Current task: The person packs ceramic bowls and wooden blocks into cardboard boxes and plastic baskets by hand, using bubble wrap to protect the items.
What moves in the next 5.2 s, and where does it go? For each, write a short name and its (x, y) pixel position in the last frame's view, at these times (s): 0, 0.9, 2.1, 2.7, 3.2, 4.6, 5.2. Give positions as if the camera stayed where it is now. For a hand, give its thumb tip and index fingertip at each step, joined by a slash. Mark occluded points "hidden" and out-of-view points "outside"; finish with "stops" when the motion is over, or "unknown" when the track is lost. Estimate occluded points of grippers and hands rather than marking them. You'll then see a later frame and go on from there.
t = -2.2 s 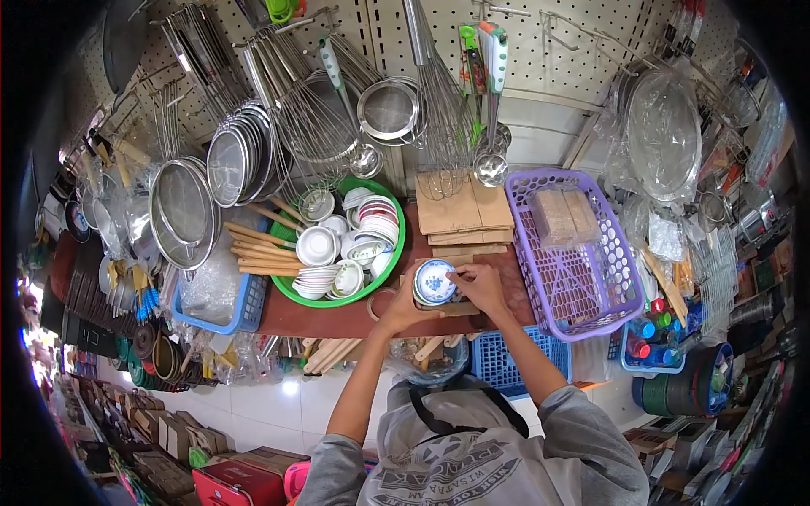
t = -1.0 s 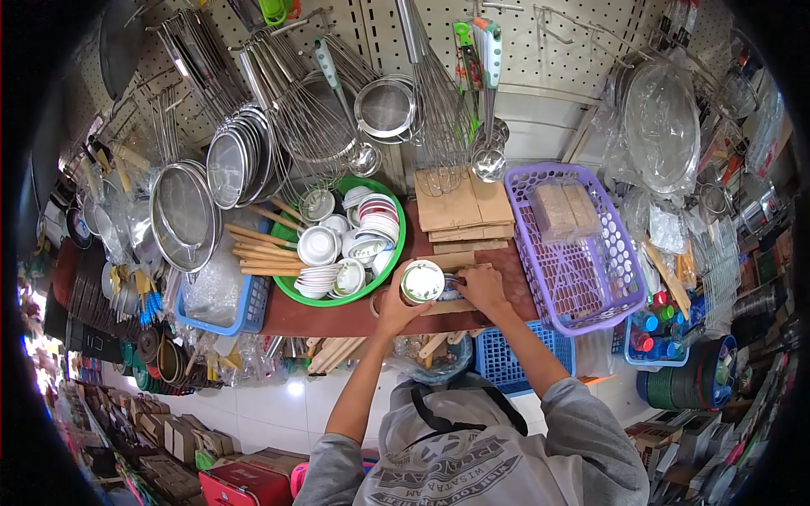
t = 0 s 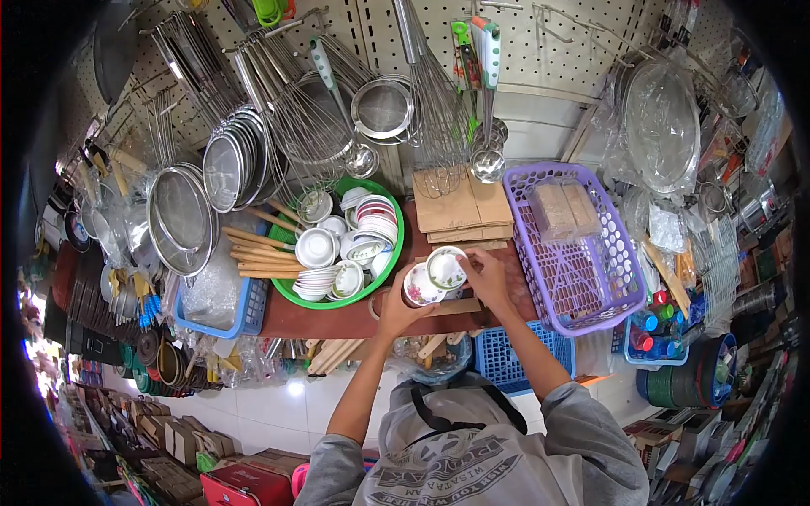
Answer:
small white bowl with green pattern: (445, 268) (453, 288) (436, 291) hidden hidden hidden hidden
small white bowl with pink flowers: (421, 286) (425, 288) (457, 279) (445, 288) (446, 286) (446, 286) hidden
right hand: (459, 257)/(460, 256) (453, 286)/(456, 278) (470, 270)/(473, 263) (462, 282)/(459, 273) (483, 280)/(480, 264) (466, 288)/(472, 260) (474, 280)/(469, 269)

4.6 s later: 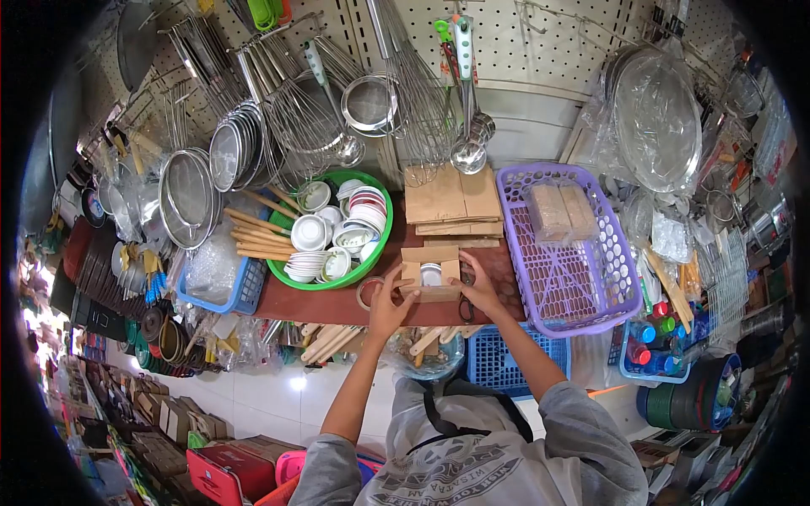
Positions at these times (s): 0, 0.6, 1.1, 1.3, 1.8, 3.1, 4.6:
roll of clear tape: (373, 295) (373, 295) (373, 295) (373, 295) (373, 295) (373, 293) (429, 272)
left hand: (417, 296)/(401, 266) (415, 286)/(393, 264) (415, 277)/(399, 262) (427, 273)/(403, 256) (433, 271)/(416, 247) (384, 312)/(379, 301) (413, 264)/(407, 270)
right hand: (449, 281)/(459, 254) (458, 274)/(454, 263) (445, 283)/(455, 264) (443, 285)/(454, 265) (432, 284)/(448, 275) (420, 288)/(438, 279) (426, 287)/(445, 260)

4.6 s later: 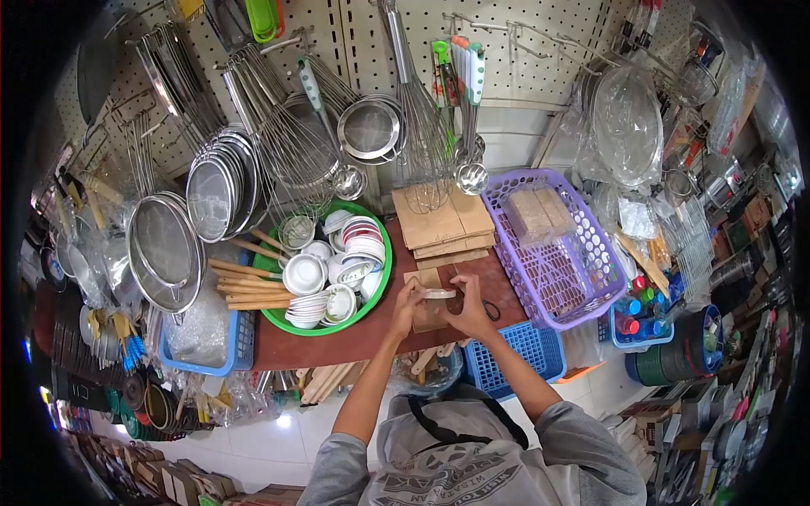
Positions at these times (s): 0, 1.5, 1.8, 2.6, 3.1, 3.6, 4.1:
left hand: (425, 289)/(419, 295) (438, 288)/(439, 288) (430, 284)/(437, 281) (428, 282)/(430, 276) (413, 276)/(426, 272) stops
right hand: (439, 308)/(455, 279) (446, 297)/(455, 312) (443, 296)/(451, 310) (443, 288)/(442, 305) (442, 285)/(451, 299) (445, 289)/(448, 303) (453, 284)/(457, 297)

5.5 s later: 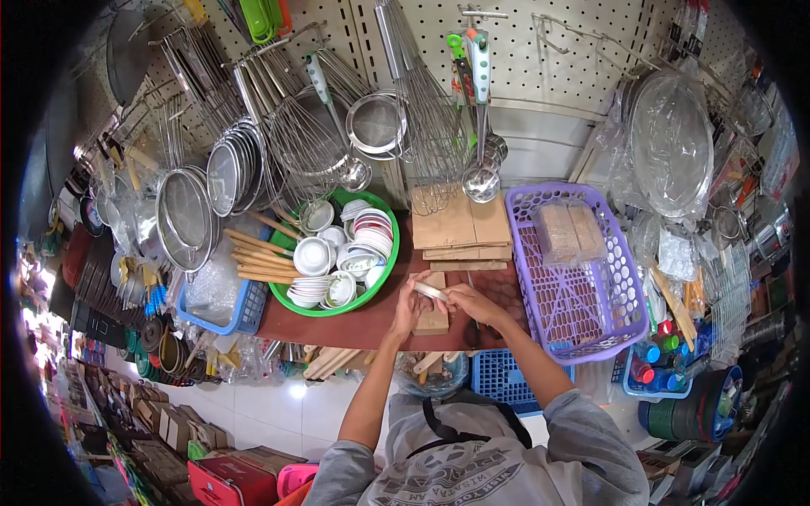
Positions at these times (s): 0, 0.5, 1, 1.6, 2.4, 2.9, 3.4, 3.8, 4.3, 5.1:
left hand: (410, 278)/(431, 272) (416, 282)/(432, 273) (419, 283)/(430, 273) (421, 290)/(434, 276) (429, 287)/(436, 278) (423, 284)/(434, 272) (422, 288)/(435, 275) (419, 287)/(436, 276) (419, 286)/(431, 274) (429, 288)/(431, 276)

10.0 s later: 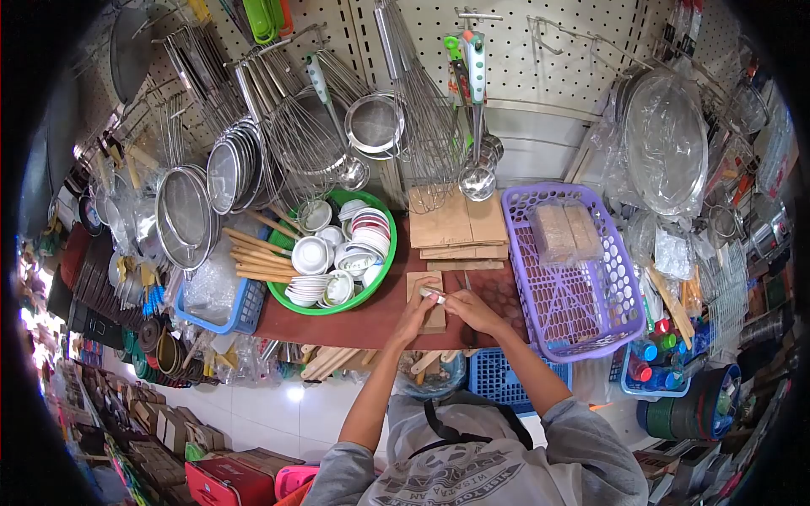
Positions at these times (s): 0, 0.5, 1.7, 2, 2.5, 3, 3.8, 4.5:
left hand: (433, 295)/(436, 283) (424, 289)/(437, 283) (436, 294)/(437, 283) (422, 289)/(434, 282) stops

